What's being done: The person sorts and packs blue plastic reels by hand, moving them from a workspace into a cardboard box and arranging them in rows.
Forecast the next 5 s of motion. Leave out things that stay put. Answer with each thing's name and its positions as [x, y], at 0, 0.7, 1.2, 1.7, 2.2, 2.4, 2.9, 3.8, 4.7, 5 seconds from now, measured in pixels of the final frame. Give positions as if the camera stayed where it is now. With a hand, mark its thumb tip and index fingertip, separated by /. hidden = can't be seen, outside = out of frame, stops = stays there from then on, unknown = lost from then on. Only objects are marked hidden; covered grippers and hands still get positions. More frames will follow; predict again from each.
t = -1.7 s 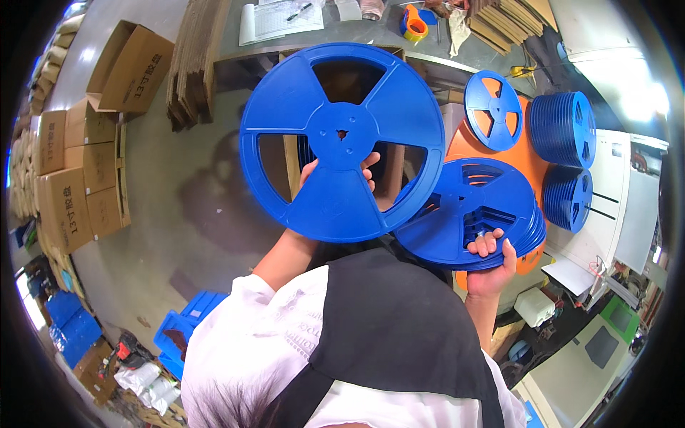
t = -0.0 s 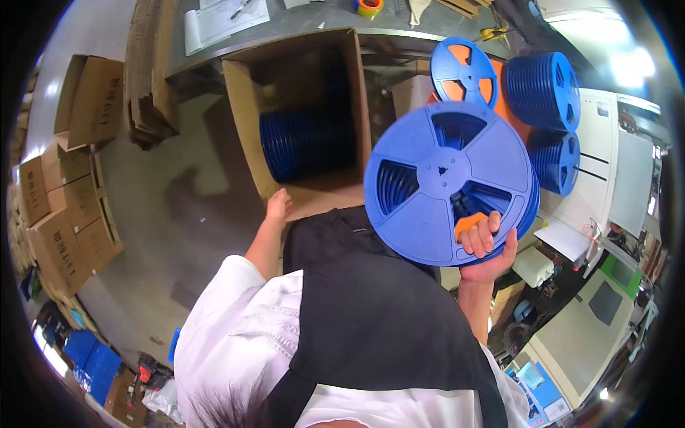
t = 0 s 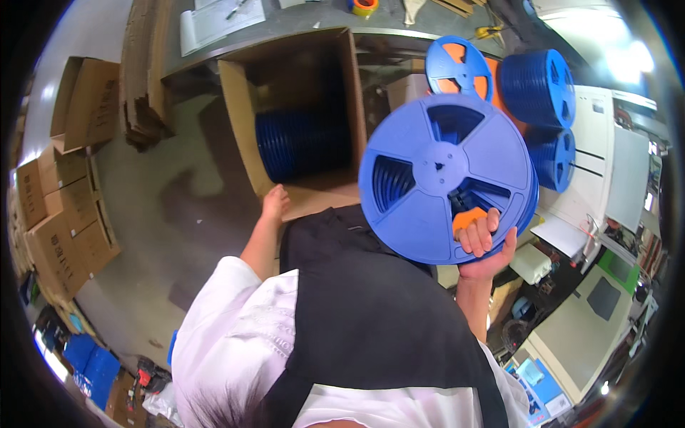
stack of blue plastic reels: [444, 175] [429, 186] [434, 192] [449, 201] [447, 197] [450, 198] [462, 201] [445, 183] [440, 174] [443, 189]
blue plastic reel: hidden hidden hidden [293, 154] [296, 142] [294, 136] [309, 110] hidden hidden hidden
left hand: [280, 187]/[283, 186] [293, 138]/[284, 109] [405, 209]/[387, 154] [263, 183]/[325, 155] [274, 164]/[323, 149] [294, 144]/[311, 148] [308, 111]/[319, 119] [280, 168]/[283, 163] [361, 172]/[359, 147] [403, 193]/[395, 157]
right hand: [518, 226]/[496, 229] [529, 271]/[499, 276] [483, 287]/[442, 255] [510, 220]/[486, 215] [515, 224]/[495, 218] [514, 224]/[494, 217] [518, 228]/[500, 223] [532, 245]/[510, 247] [533, 232]/[503, 224] [450, 238]/[421, 209]

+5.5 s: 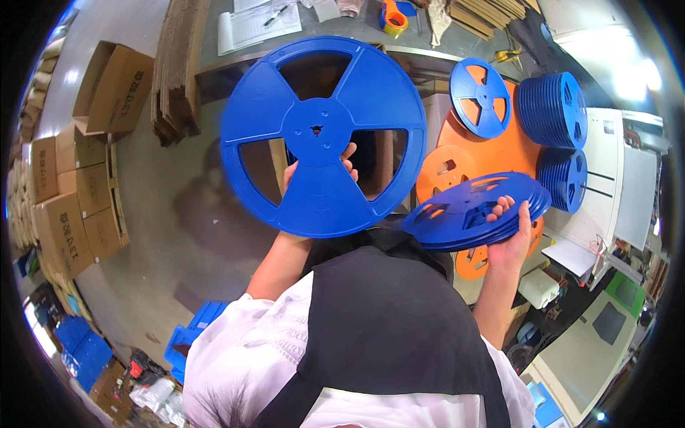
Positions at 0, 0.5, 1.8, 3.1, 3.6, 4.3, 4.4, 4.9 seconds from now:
stack of blue plastic reels: [473, 211] [477, 200] [481, 188] [427, 181] [440, 165] [473, 167] [466, 176] [453, 203]
blue plastic reel: hidden hidden hidden hidden hidden [296, 147] [297, 149] [308, 141]
left hand: [300, 157]/[343, 142] [308, 157]/[350, 147] [313, 173]/[309, 179] [452, 224]/[469, 177] [347, 175]/[339, 144] [276, 170]/[321, 159] [277, 173]/[322, 160] [288, 163]/[330, 155]
right hand: [525, 203]/[507, 197] [526, 217]/[505, 213] [521, 222]/[495, 220] [525, 230]/[494, 238] [534, 226]/[504, 223] [491, 199]/[478, 202] [483, 203]/[478, 206] [479, 214]/[472, 218]

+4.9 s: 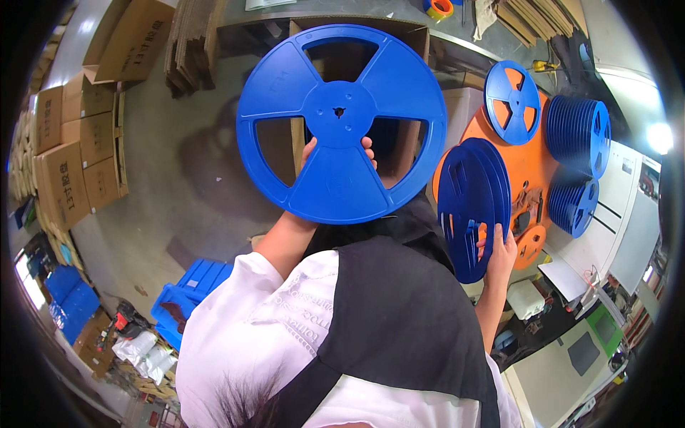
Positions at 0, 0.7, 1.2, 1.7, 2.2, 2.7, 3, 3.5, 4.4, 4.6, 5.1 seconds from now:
stack of blue plastic reels: [473, 208] [470, 201] [502, 183] [475, 162] [447, 170] [455, 170] [460, 166] [466, 160] hidden hidden hidden
blue plastic reel: [340, 116] [360, 90] hidden hidden hidden hidden hidden hidden hidden hidden hidden
blue plastic reel: hidden hidden hidden hidden hidden hidden hidden hidden [381, 121] [354, 122] [361, 124]
blue plastic reel: hidden hidden hidden hidden hidden hidden hidden hidden [498, 175] [498, 197] [494, 201]
left hand: [314, 136]/[361, 135] [359, 94]/[364, 102] [324, 158]/[323, 159] [324, 147]/[323, 143] [451, 223]/[476, 184] [337, 134]/[331, 107] [311, 138]/[309, 116] [344, 156]/[346, 123] [374, 149]/[397, 127] [333, 149]/[380, 134] [339, 150]/[382, 139]
right hand: [497, 224]/[489, 226] [490, 237]/[487, 231] [540, 240]/[526, 233] [534, 228]/[523, 220] [517, 228]/[502, 227] [519, 233]/[507, 229] [530, 232]/[514, 220] [531, 233]/[514, 226] [528, 230]/[507, 206] [540, 238]/[526, 221] [533, 237]/[521, 227]

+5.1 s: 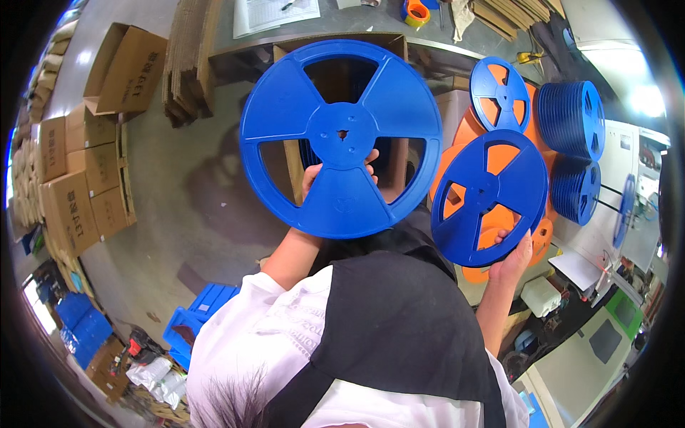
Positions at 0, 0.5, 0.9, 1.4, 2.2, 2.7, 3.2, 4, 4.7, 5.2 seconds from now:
blue plastic reel: [341, 136] [331, 123] [342, 106] hidden hidden hidden hidden hidden hidden hidden
blue plastic reel: [487, 196] [484, 203] [488, 211] [480, 174] [450, 179] [456, 180] [390, 133] [375, 136] [368, 139] [342, 131]
left hand: [323, 163]/[364, 148] [335, 128]/[338, 123] [334, 114]/[338, 122] [303, 196]/[305, 197] [351, 140]/[341, 109] [356, 143]/[344, 116] [389, 154]/[421, 152] [352, 146]/[397, 142] [343, 153]/[388, 148] [330, 139]/[365, 135]
right hand: [532, 226]/[518, 218] [513, 230]/[506, 225] [514, 239]/[506, 237] [534, 236]/[524, 231] [515, 241]/[505, 239] [517, 242]/[506, 239] [415, 279]/[429, 199] [489, 213]/[480, 200] [481, 206]/[470, 196] [481, 205]/[471, 196]

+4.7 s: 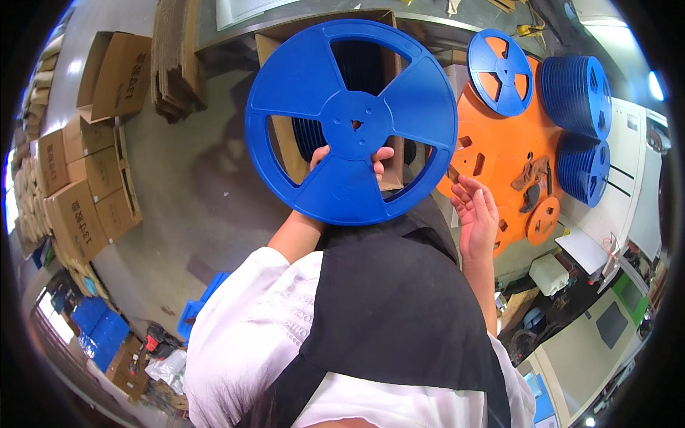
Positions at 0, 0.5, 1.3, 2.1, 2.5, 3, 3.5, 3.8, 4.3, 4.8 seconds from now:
blue plastic reel: [354, 124] [329, 116] [330, 89] hidden hidden hidden hidden hidden hidden hidden
blue plastic reel: hidden hidden hidden hidden hidden [326, 70] [337, 66] [341, 74] hidden hidden
blue plastic reel: [501, 72] [501, 72] [501, 72] [501, 72] [499, 71] [498, 71] [499, 72] [498, 71] [499, 74] [473, 128]
left hand: [327, 141]/[377, 132] [316, 126]/[354, 118] [318, 99]/[327, 103] [326, 157]/[325, 151] [331, 90]/[322, 79] [333, 83]/[327, 79] [334, 73]/[329, 73] [341, 84]/[335, 82] [369, 172]/[365, 155] [345, 130]/[335, 96]
right hand: [480, 190]/[469, 179] [481, 189]/[470, 179] [491, 193]/[482, 188] [490, 117]/[503, 105] [473, 104]/[484, 90] [479, 101]/[488, 90] [478, 102]/[487, 90] [477, 101]/[486, 89] [485, 95]/[490, 89] [527, 190]/[520, 185]

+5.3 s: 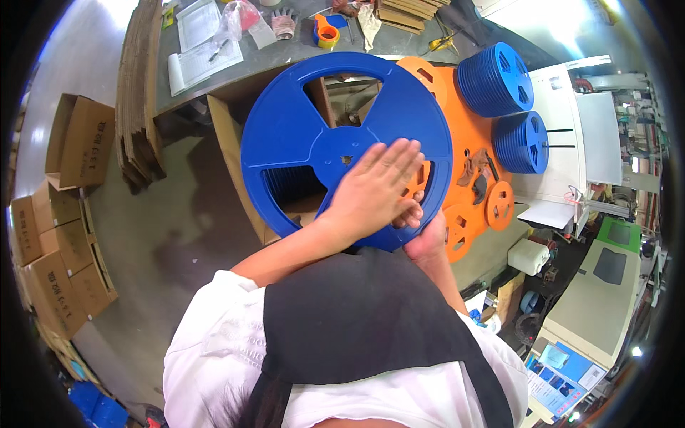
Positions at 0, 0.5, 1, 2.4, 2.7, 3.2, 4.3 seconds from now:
blue plastic reel: [347, 156] [342, 159] [337, 156] [354, 128] [315, 137] [305, 144] [262, 163]
left hand: [402, 194]/[410, 147] [340, 162]/[329, 118] [353, 180]/[357, 145] [328, 168]/[312, 136] [305, 163]/[346, 153] [280, 164]/[329, 151] [260, 166]/[274, 169]
right hand: [430, 192]/[422, 196] [428, 191]/[419, 194] [425, 186]/[414, 191] [432, 166]/[402, 162] [367, 202]/[378, 143] [434, 166]/[429, 150] [430, 192]/[421, 186]

